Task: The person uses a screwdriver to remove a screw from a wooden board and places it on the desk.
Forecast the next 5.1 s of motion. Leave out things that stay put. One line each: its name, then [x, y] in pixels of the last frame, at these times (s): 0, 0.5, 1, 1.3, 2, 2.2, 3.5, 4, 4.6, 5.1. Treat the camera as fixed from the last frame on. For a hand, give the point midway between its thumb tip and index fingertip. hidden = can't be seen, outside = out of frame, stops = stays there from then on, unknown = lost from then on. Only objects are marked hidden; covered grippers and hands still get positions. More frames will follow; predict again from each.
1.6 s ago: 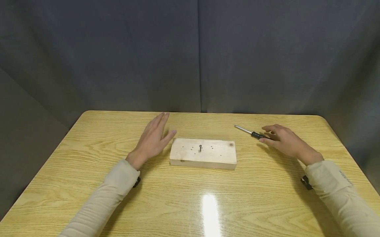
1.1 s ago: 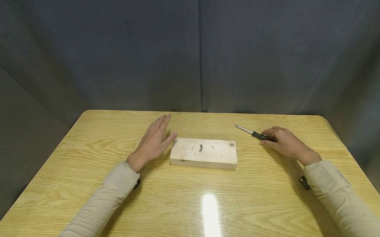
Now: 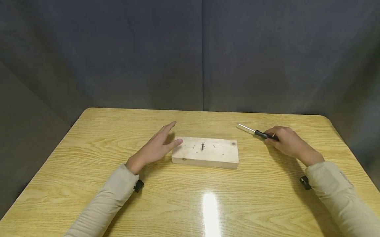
black-handled screwdriver: [258, 133] [258, 133] [258, 132] [258, 131] [256, 131] [255, 131] [255, 126] [253, 126] [249, 124] [246, 121]
left hand: [180, 129] [183, 136] [183, 143] stops
right hand: [260, 137] [261, 137] [261, 135] [261, 135] [259, 135] [258, 135] [257, 128] [256, 128] [253, 127] [247, 122]

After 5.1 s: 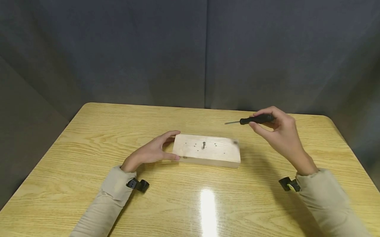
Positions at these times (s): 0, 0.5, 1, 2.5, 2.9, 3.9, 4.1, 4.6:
black-handled screwdriver: [249, 120] [243, 117] [237, 116] [213, 125] [210, 126] stops
right hand: [250, 121] [245, 114] [237, 110] [214, 118] [210, 120] [208, 115] stops

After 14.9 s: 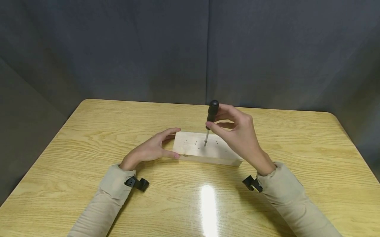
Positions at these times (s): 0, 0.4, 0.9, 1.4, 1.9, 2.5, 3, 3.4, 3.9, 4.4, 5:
black-handled screwdriver: [210, 122] [211, 120] [215, 119] [225, 119] [234, 119] [246, 122] [254, 124] [257, 126] [258, 127] [257, 126] [261, 125]
small metal screw: [205, 143] [205, 152] [205, 152] [205, 152] [205, 152] [205, 152] [205, 152] [205, 152] [204, 154] [206, 151] [195, 136]
right hand: [209, 118] [210, 116] [215, 117] [224, 118] [233, 118] [247, 121] [254, 123] [257, 126] [258, 126] [258, 126] [262, 126]

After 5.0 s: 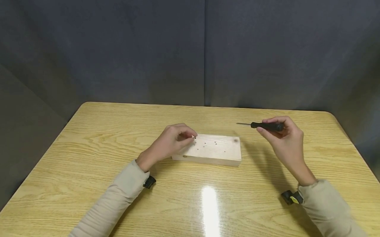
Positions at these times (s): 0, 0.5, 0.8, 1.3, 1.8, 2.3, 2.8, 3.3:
black-handled screwdriver: [259, 125] [266, 131] [268, 133] [272, 135] [271, 137] [272, 138] stops
small metal screw: [194, 137] [181, 131] [178, 130] [172, 130] [168, 127] [165, 125] [162, 126] [163, 128]
left hand: [196, 138] [184, 132] [181, 131] [175, 131] [171, 129] [169, 125] [165, 125] [165, 129]
right hand: [259, 126] [263, 131] [265, 132] [271, 136] [274, 140] [275, 143] [273, 145] [273, 147]

